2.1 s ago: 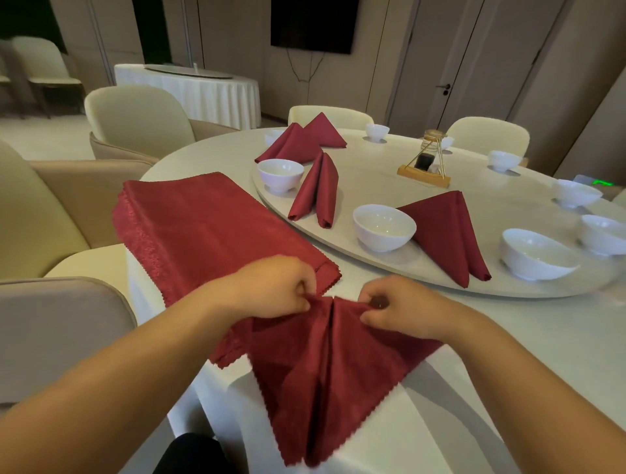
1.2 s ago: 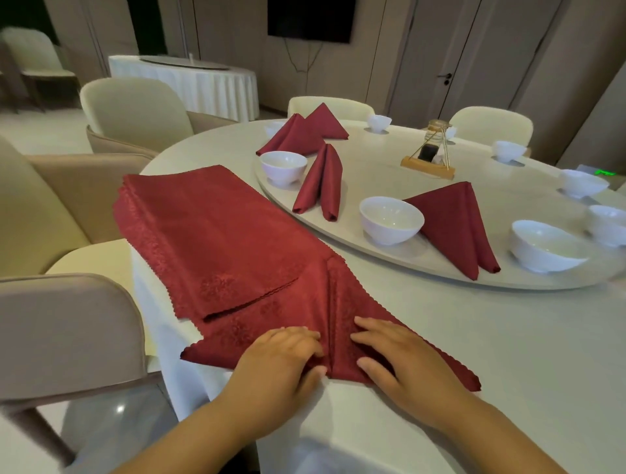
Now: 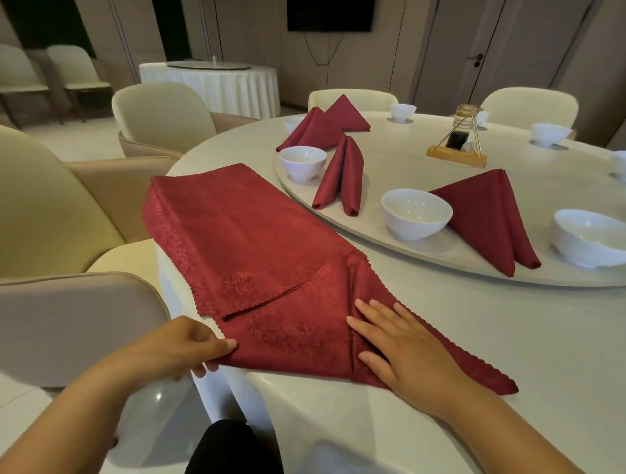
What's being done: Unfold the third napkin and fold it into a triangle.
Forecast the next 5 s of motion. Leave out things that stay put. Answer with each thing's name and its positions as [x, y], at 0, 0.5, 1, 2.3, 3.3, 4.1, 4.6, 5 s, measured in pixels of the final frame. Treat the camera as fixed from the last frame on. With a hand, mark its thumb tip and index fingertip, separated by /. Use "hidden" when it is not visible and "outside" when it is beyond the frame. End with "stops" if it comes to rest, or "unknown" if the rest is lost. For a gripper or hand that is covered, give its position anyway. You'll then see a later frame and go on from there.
red cloth napkin: [337, 327] [343, 320] [401, 341] [441, 361] [419, 359] [410, 350] [410, 325] [476, 315]
left hand: [246, 338]/[218, 363] [268, 281]/[258, 297] [404, 253]/[402, 269] [463, 340]/[465, 317] [393, 285]/[397, 271] [400, 293]/[398, 272] [415, 292]/[403, 260] [451, 322]/[435, 298]
right hand: [358, 328]/[350, 317] [354, 344]/[341, 310] [453, 344]/[442, 308] [501, 362]/[468, 346] [397, 297]/[390, 261] [444, 374]/[463, 311] [414, 355]/[399, 357] [478, 285]/[465, 292]

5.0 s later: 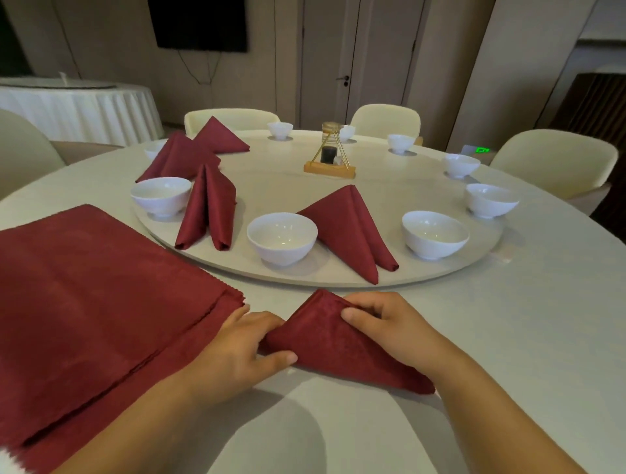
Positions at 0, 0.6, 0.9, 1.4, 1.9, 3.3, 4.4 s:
red cloth napkin: [337, 342] [377, 297] [372, 295] [367, 298] [364, 297] [359, 297] [396, 228]
round white turntable: [325, 195] [325, 195] [325, 195] [327, 197] [324, 199] [325, 200] [308, 200]
left hand: [304, 365]/[304, 330] [365, 305]/[350, 288] [344, 283]/[343, 262] [317, 279]/[322, 265] [283, 272]/[278, 277] [299, 280]/[299, 264] [285, 289]/[292, 282]
right hand: [337, 308]/[325, 319] [390, 282]/[389, 275] [383, 283]/[389, 273] [388, 284]/[390, 274] [388, 287]/[389, 274] [380, 288]/[377, 271] [414, 208]/[414, 203]

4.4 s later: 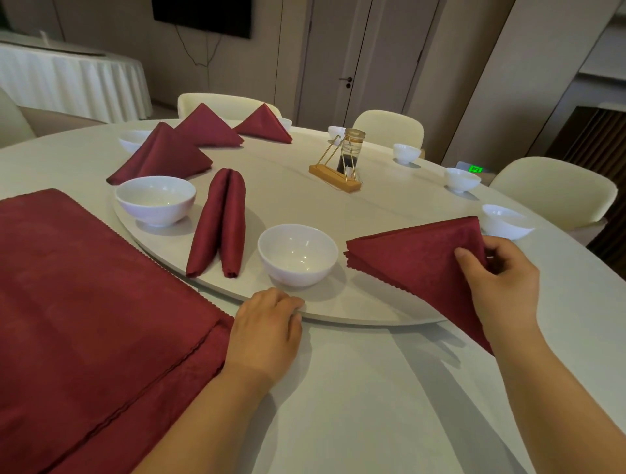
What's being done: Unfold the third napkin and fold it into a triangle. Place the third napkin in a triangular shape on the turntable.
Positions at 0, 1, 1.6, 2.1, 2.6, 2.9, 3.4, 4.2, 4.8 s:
red cloth napkin: [430, 264] [358, 235] [362, 239] [366, 243] [368, 243] [378, 247] stops
red cloth napkin: [83, 308] [83, 308] [83, 308] [83, 308] [83, 308] [83, 308] [83, 308] [49, 306] [39, 314]
white ceramic bowl: [297, 254] [297, 254] [297, 254] [297, 254] [297, 254] [297, 254] [308, 259] stops
left hand: [291, 323]/[299, 314] [297, 312]/[298, 314] [298, 314]/[298, 315] [299, 315]/[297, 317] [298, 310]/[297, 317] [272, 295]/[260, 259] [280, 306]/[269, 257] [75, 432]/[60, 384] [65, 449]/outside
right hand: [457, 244]/[458, 239] [370, 243]/[382, 234] [372, 254]/[379, 260] [402, 274]/[406, 259] [398, 279]/[400, 268] [336, 270]/[347, 258] [325, 262]/[327, 256] [304, 428]/[290, 361] [302, 407]/[292, 374]

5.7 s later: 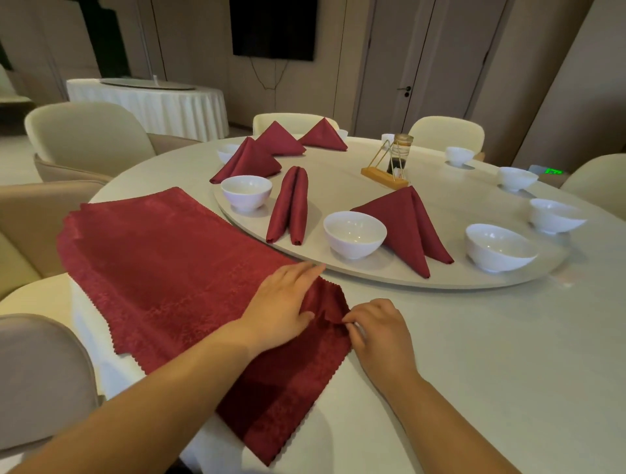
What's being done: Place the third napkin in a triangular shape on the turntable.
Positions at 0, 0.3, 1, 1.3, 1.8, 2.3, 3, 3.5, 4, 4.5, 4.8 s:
red cloth napkin: [215, 288] [213, 278] [238, 286] [111, 211] [246, 305] [272, 334] [270, 341] [281, 356] [288, 363] [273, 358] [270, 362]
left hand: [315, 304]/[325, 254] [320, 294]/[313, 295] outside unknown
right hand: [346, 327]/[340, 330] [360, 322]/[356, 325] [334, 277]/[356, 316] unknown

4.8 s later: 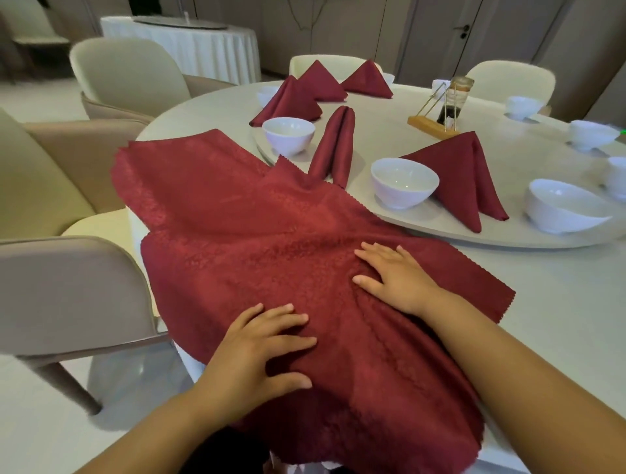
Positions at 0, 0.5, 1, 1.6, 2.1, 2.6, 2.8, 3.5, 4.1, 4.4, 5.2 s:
red cloth napkin: [313, 298] [317, 293] [317, 277] [308, 286] [309, 257] [324, 264] [325, 262] [312, 257] [307, 250] [308, 259] [307, 264]
left hand: [321, 371]/[322, 338] [319, 261]/[310, 253] [329, 294]/[333, 271] [335, 351]/[353, 352] [246, 190]/[247, 205] [296, 240]/[300, 225] [274, 206]/[282, 197] [278, 188]/[272, 164] [321, 286]/[307, 302] [339, 305]/[333, 300] [310, 255]/[288, 221]
right hand: [350, 274]/[348, 243] [375, 296]/[363, 263] [349, 381]/[336, 351] [375, 283]/[370, 295] [442, 242]/[418, 268] [463, 267]/[440, 279] [469, 268]/[447, 288] [469, 296]/[464, 271] [466, 293]/[475, 301] [493, 295]/[499, 312] [479, 283]/[485, 288]

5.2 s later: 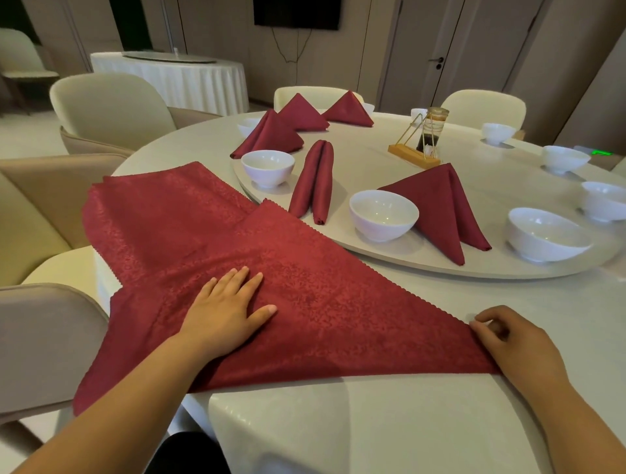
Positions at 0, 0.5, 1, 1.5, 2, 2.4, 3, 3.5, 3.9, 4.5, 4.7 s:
red cloth napkin: [284, 308] [282, 306] [285, 307] [290, 307] [296, 314] [285, 315] [274, 316] [262, 316] [259, 317] [251, 325] [252, 326]
left hand: [285, 300]/[264, 260] [279, 293]/[260, 258] [276, 297]/[261, 258] [279, 296]/[267, 260] [296, 321]/[283, 263] [270, 301]/[273, 264] [126, 345]/[135, 348] [48, 339]/outside [44, 336]/outside outside outside
right hand: [466, 321]/[472, 328] [491, 306]/[478, 288] [403, 336]/[396, 293] [497, 326]/[486, 310] [464, 325]/[452, 304] [301, 317]/[299, 277] [318, 325]/[297, 279] [311, 328]/[296, 281] [311, 327]/[297, 279] [288, 332]/[289, 291] [287, 415]/[279, 368]

